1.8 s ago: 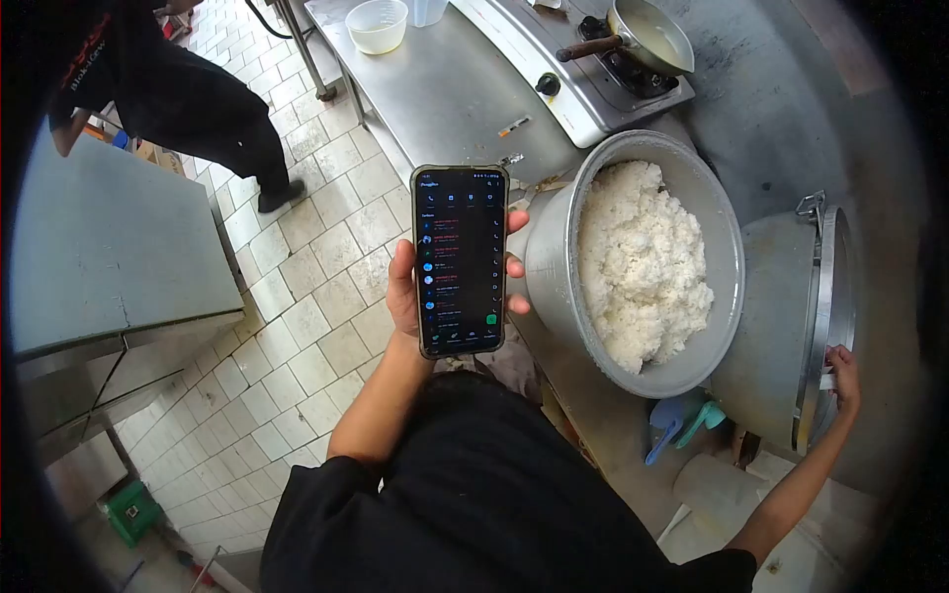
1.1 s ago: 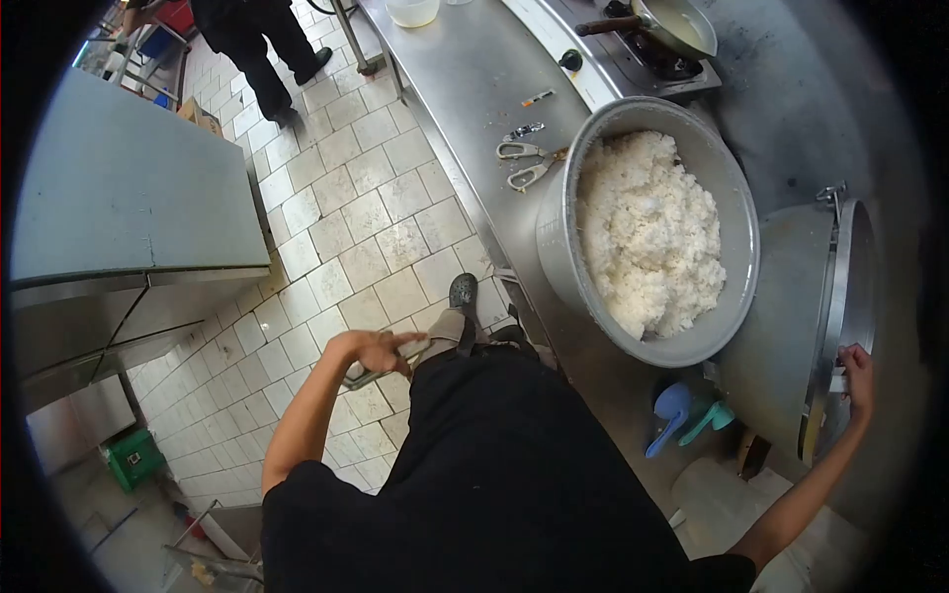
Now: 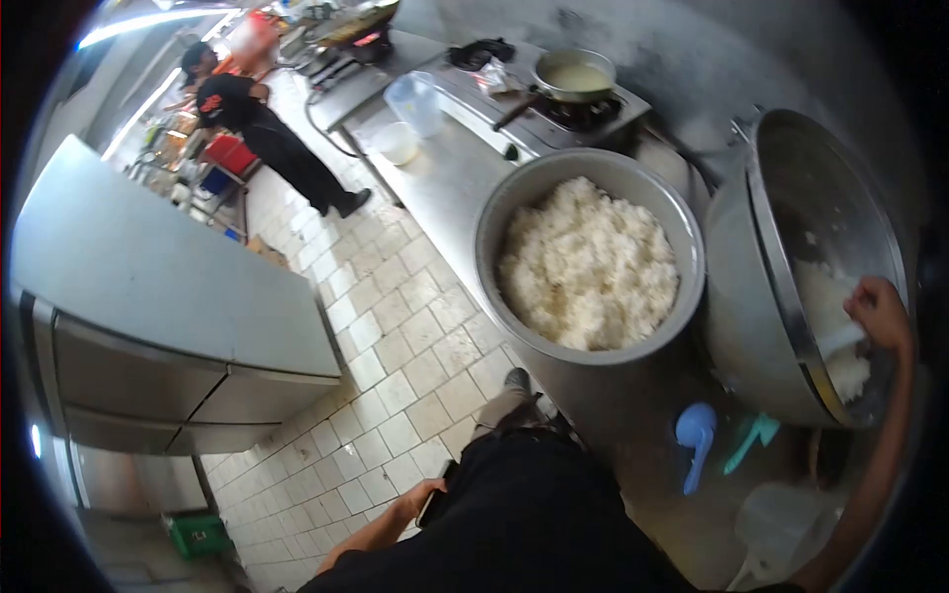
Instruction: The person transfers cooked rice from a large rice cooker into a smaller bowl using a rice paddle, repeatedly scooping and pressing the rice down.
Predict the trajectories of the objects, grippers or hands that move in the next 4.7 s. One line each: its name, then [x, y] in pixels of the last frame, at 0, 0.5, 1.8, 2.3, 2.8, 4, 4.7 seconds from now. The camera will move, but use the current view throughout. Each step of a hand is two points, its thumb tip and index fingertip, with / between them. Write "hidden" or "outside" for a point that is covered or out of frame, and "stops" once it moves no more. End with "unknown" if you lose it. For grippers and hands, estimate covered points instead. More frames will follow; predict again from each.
white slotted rice paddle: [841, 339] [838, 334] [840, 337] [834, 339] [865, 270] [851, 275] [624, 228]
left hand: [446, 489]/[454, 492] [467, 503]/[474, 505] [448, 460]/[460, 462] [444, 454]/[452, 449] [453, 209]/[474, 216] [477, 197]/[481, 202] [479, 198]/[487, 194]
right hand: [853, 307]/[864, 309] [854, 305]/[863, 298] [852, 305]/[860, 310] [849, 340]/[866, 338] [885, 266]/[900, 278] [849, 293]/[848, 275] [652, 214]/[661, 219]

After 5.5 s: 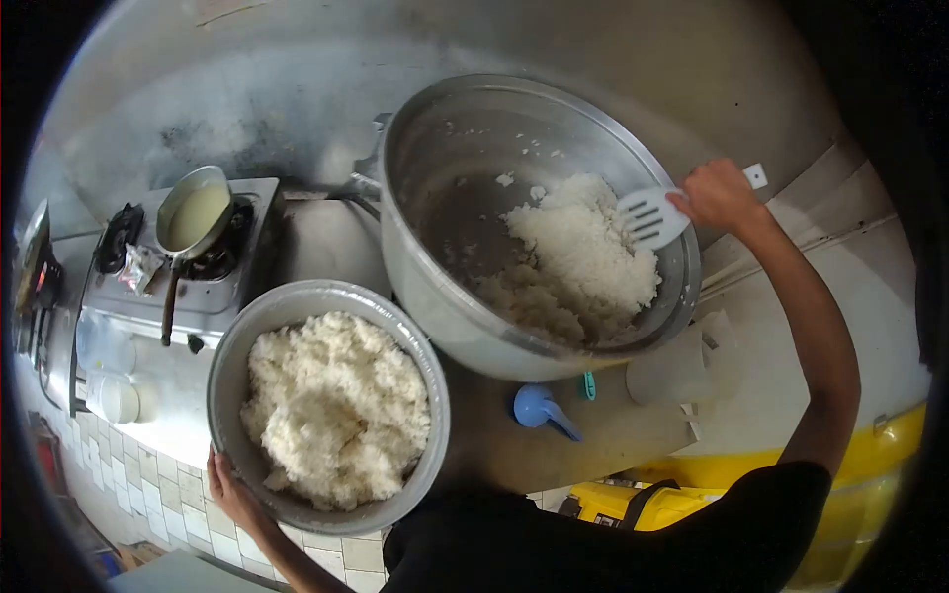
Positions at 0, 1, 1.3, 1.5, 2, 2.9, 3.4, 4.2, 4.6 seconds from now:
white slotted rice paddle: [663, 212] [619, 250] [617, 253] [608, 245] [591, 216] [542, 218] [521, 230] hidden hidden
left hand: [218, 457]/[215, 444] [202, 486]/[200, 476] [222, 484]/[205, 469] [208, 469]/[211, 465] [212, 466]/[212, 462] [213, 460]/[214, 452] [212, 462]/[215, 453] [214, 456]/[217, 446] [214, 458]/[217, 445]
right hand: [677, 199]/[697, 197] [608, 255]/[646, 247] [601, 264]/[644, 255] [593, 255]/[643, 247] [588, 192]/[645, 193] [543, 212]/[567, 206] [514, 239]/[550, 236] [538, 214]/[535, 225] [561, 236]/[563, 245]

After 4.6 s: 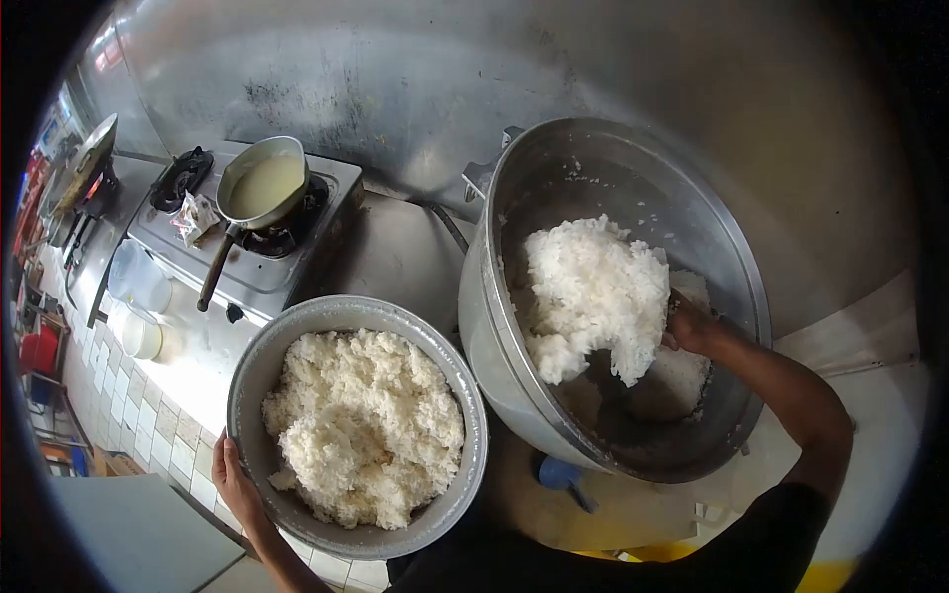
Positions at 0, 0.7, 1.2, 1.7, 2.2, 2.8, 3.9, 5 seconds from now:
white slotted rice paddle: hidden hidden [359, 436] [440, 389] [647, 246] [573, 338] [506, 263] [609, 335]
right hand: [646, 328]/[643, 334] [742, 296]/[722, 288] [371, 462]/[387, 411] [511, 410]/[563, 354] [666, 239]/[674, 232] [575, 330]/[597, 314] [514, 231]/[558, 214] [631, 309]/[649, 307]

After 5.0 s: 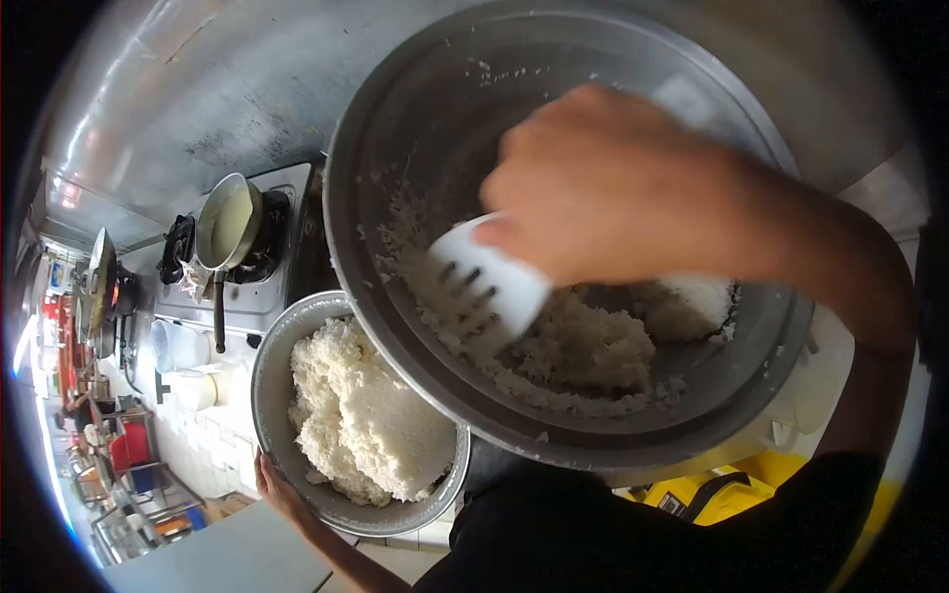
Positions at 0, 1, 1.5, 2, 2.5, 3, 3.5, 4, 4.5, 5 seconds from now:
white slotted rice paddle: [497, 277] [505, 262] [638, 225] [610, 293] [602, 340] [480, 183] [533, 165] [549, 295] [582, 215] [229, 306]
right hand: [516, 231]/[564, 215] [507, 236]/[529, 220] [547, 307]/[575, 289] [596, 309]/[630, 285] [643, 318]/[668, 302] [486, 166]/[508, 148] [530, 161]/[557, 131] [553, 285]/[590, 248] [599, 209]/[657, 189] [255, 399]/[258, 388]

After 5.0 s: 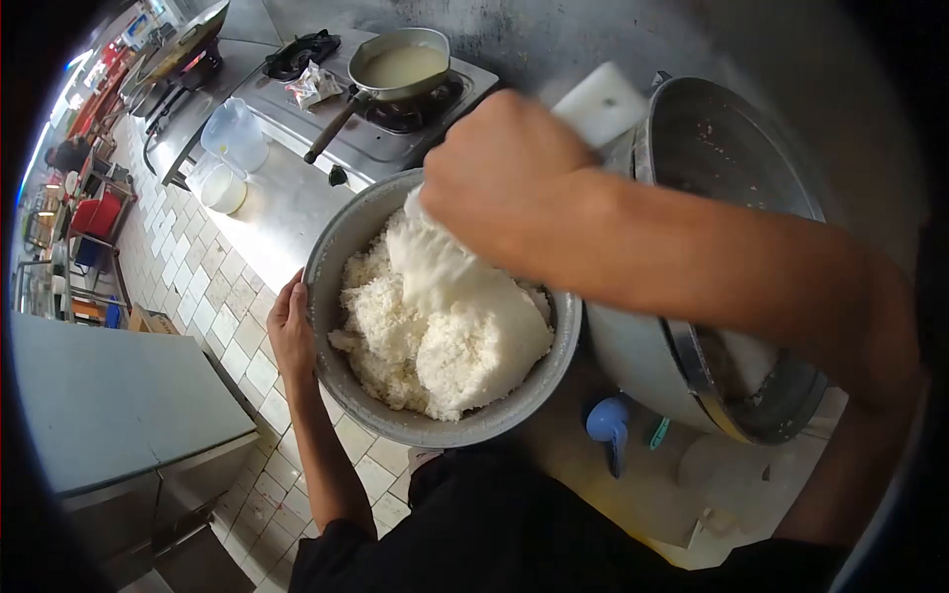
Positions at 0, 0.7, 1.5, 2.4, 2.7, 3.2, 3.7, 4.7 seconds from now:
white slotted rice paddle: [586, 119] [797, 307] [687, 299] [748, 288] [495, 190] [457, 182] [465, 366] [468, 350]
right hand: [492, 205]/[503, 199] [820, 295]/[834, 303] [694, 286]/[711, 297] [832, 220]/[810, 212] [504, 155]/[552, 146] [457, 155]/[503, 138] [472, 359]/[511, 360] [474, 334]/[507, 351]

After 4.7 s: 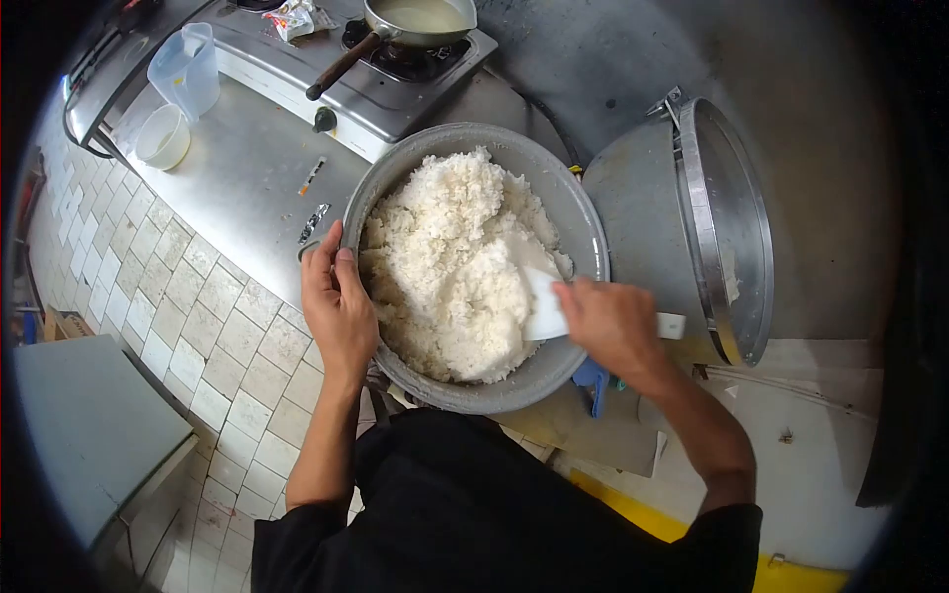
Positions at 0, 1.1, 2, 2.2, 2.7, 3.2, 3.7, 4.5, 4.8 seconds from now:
white slotted rice paddle: [549, 307] [598, 261] [536, 281] [579, 266] [572, 294] [479, 340] [472, 338] [414, 238] [423, 275]
right hand: [561, 291]/[583, 305] [616, 250]/[645, 250] [565, 265]/[571, 268] [600, 258]/[608, 260] [590, 272]/[620, 276] [477, 324]/[513, 318] [474, 329]/[502, 325] [426, 195]/[471, 197] [422, 266]/[456, 263]

